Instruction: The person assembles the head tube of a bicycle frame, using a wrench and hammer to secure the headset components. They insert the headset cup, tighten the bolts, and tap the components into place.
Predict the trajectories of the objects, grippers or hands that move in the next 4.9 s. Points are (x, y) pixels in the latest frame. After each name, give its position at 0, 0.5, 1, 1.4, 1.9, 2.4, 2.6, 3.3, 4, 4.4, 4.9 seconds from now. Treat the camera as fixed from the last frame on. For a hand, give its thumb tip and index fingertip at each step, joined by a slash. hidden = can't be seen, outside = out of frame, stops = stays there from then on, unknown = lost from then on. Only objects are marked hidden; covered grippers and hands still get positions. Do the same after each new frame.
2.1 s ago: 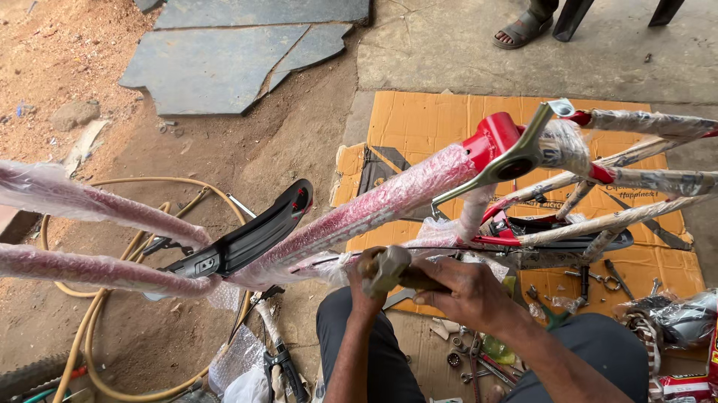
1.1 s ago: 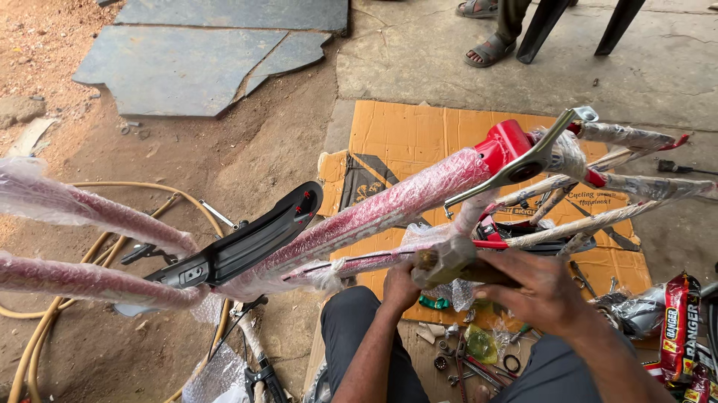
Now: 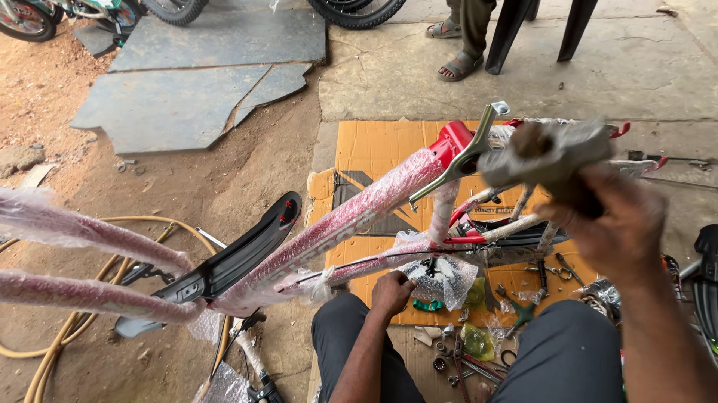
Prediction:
hammer with wooden handle: (559, 170) (405, 249) (452, 292) (517, 290) (573, 301) stops
left hand: (415, 283)/(406, 286) (411, 291)/(402, 291) (412, 295)/(402, 293) (425, 304)/(415, 296) (414, 290)/(417, 285) (373, 326)/(367, 320) (375, 324)/(369, 322) (520, 326)/(511, 311) (640, 295)/(633, 284) (614, 285)/(604, 281) (541, 249)/(534, 249)
right hand: (546, 215)/(574, 166) (421, 277)/(422, 251) (466, 316)/(467, 309) (519, 304)/(524, 297) (482, 341)/(479, 325) (419, 376)/(410, 361) (432, 353)/(423, 345) (541, 337)/(537, 330) (645, 274)/(651, 257) (595, 298)/(594, 297) (549, 282)/(554, 280)

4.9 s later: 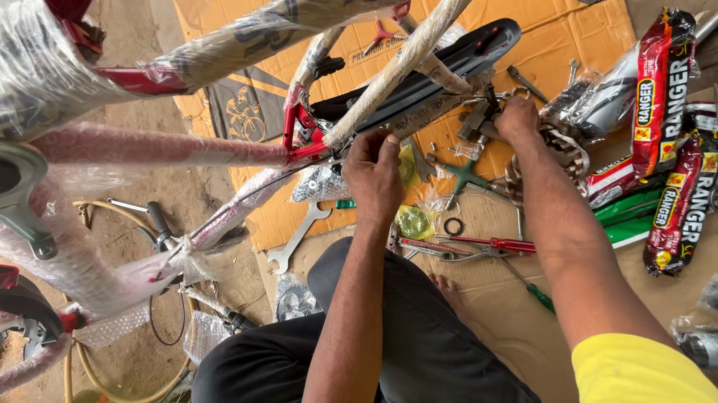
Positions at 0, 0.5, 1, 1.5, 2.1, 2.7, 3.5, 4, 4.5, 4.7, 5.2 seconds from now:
red bicycle frame in bubble wrap: (146, 148) (146, 148) (146, 148) (146, 148) (146, 148) (146, 148) (146, 148) (146, 148) (146, 148) (146, 148) (63, 242)
black steel axle spindle: hidden (514, 138) (292, 216) (239, 242) (253, 239) (275, 232) (312, 235) (303, 232) (308, 228) (316, 247) (216, 363)
black threaded bearing cup: hidden hidden hidden hidden hidden (319, 237) (325, 211) (316, 216) (326, 210) (335, 224) (233, 334)
left hand: (391, 139)/(390, 138) (443, 151)/(438, 145) (282, 211)/(282, 194) (228, 249)/(217, 212) (255, 249)/(242, 212) (270, 230)/(269, 205) (315, 258)/(308, 226) (299, 252)/(268, 206) (308, 248)/(275, 201) (246, 200)/(221, 183) (193, 162)/(204, 172)
right hand: (499, 122)/(507, 116) (522, 173)/(520, 173) (347, 216)/(345, 206) (354, 271)/(356, 267) (331, 251)/(331, 237) (324, 231)/(329, 219) (337, 207)/(326, 192) (312, 240)/(308, 197) (324, 218)/(321, 208) (324, 218)/(322, 211) (250, 333)/(231, 311)

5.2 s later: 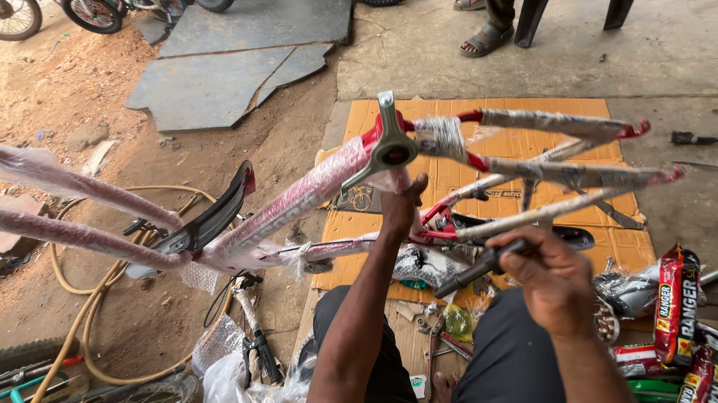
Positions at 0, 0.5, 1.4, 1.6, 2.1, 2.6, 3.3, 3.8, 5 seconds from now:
red bicycle frame in bubble wrap: (331, 179) (323, 216) (296, 216) (296, 216) (302, 214) (304, 217) (168, 207) (311, 182) (354, 192)
black steel axle spindle: (478, 269) (443, 107) (400, 153) (401, 155) (401, 157) (400, 227) (443, 242) (441, 215) (448, 236)
black threaded bearing cup: (494, 259) (466, 83) (401, 139) (402, 143) (401, 147) (399, 167) (436, 198) (439, 229) (448, 253)
left hand: (426, 177)/(417, 187) (431, 250)/(409, 247) (342, 213)/(331, 170) (344, 214)/(334, 172) (344, 214)/(333, 171) (343, 195)/(339, 162) (421, 213)/(421, 185) (404, 250)/(423, 215) (417, 272)/(435, 234)
right hand: (512, 259)/(503, 245) (476, 55)/(475, 62) (398, 121)/(400, 138) (398, 123)/(400, 139) (398, 126)/(398, 142) (387, 147)/(378, 145) (441, 188)/(420, 175) (456, 225)/(422, 194) (466, 246)/(412, 215)

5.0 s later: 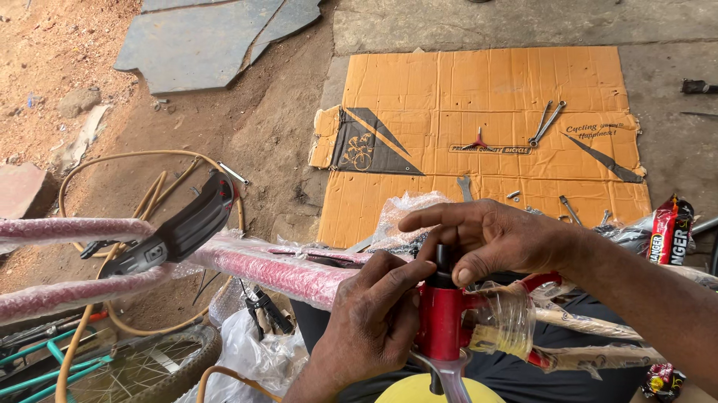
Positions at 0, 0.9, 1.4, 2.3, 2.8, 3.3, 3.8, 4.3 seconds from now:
black steel axle spindle: (442, 260) (444, 261) (442, 261) (441, 283) (437, 264) (443, 263) (448, 280) (447, 274)
left hand: (409, 300)/(428, 262) (410, 305)/(428, 266) (409, 301)/(429, 265) (411, 302)/(426, 268) (410, 302)/(421, 274) (412, 301)/(420, 283) (414, 303)/(422, 285) (416, 307)/(421, 292)
right hand: (461, 278)/(404, 230) (453, 283)/(412, 250) (462, 279)/(412, 250) (426, 265)/(407, 270) (459, 281)/(422, 269) (460, 276)/(423, 272) (449, 268)/(428, 280) (461, 292)/(430, 282)

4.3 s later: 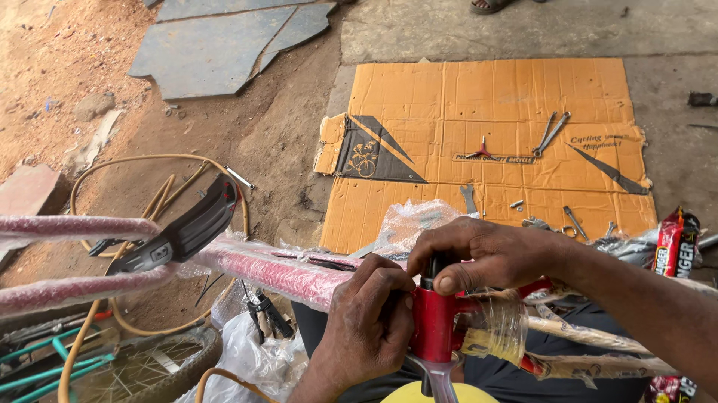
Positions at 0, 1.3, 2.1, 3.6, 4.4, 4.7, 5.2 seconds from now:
red bicycle frame in bubble wrap: (322, 289) (341, 293) (342, 295) stops
left hand: (402, 300)/(406, 286) (415, 301)/(417, 284) (416, 306)/(418, 287) (409, 301)/(411, 287) (415, 304)/(415, 291) stops
right hand: (443, 285)/(417, 277) (446, 283)/(450, 270) (450, 294)/(444, 279) (434, 285)/(432, 272) (461, 291)/(458, 280) (459, 282)/(464, 270) (455, 279)/(454, 267)

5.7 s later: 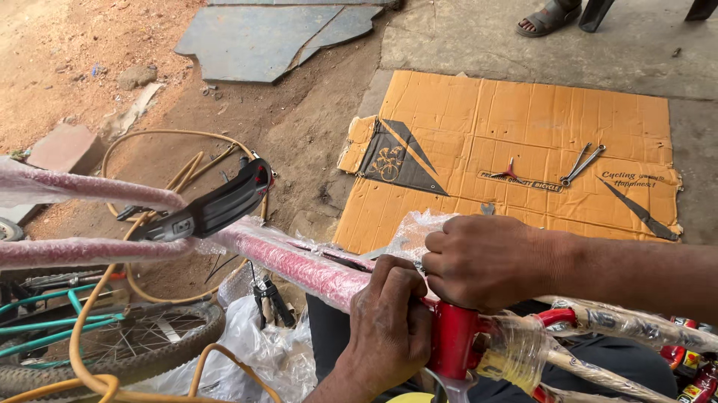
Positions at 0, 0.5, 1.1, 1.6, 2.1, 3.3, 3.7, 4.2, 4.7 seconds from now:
right hand: (453, 284)/(460, 276) (438, 287)/(452, 278) (475, 298)/(476, 284) (465, 293)/(467, 282) (460, 287)/(465, 277) (477, 312)/(471, 301) (482, 310)/(476, 293) (463, 293)/(468, 284) (463, 296)/(468, 285)

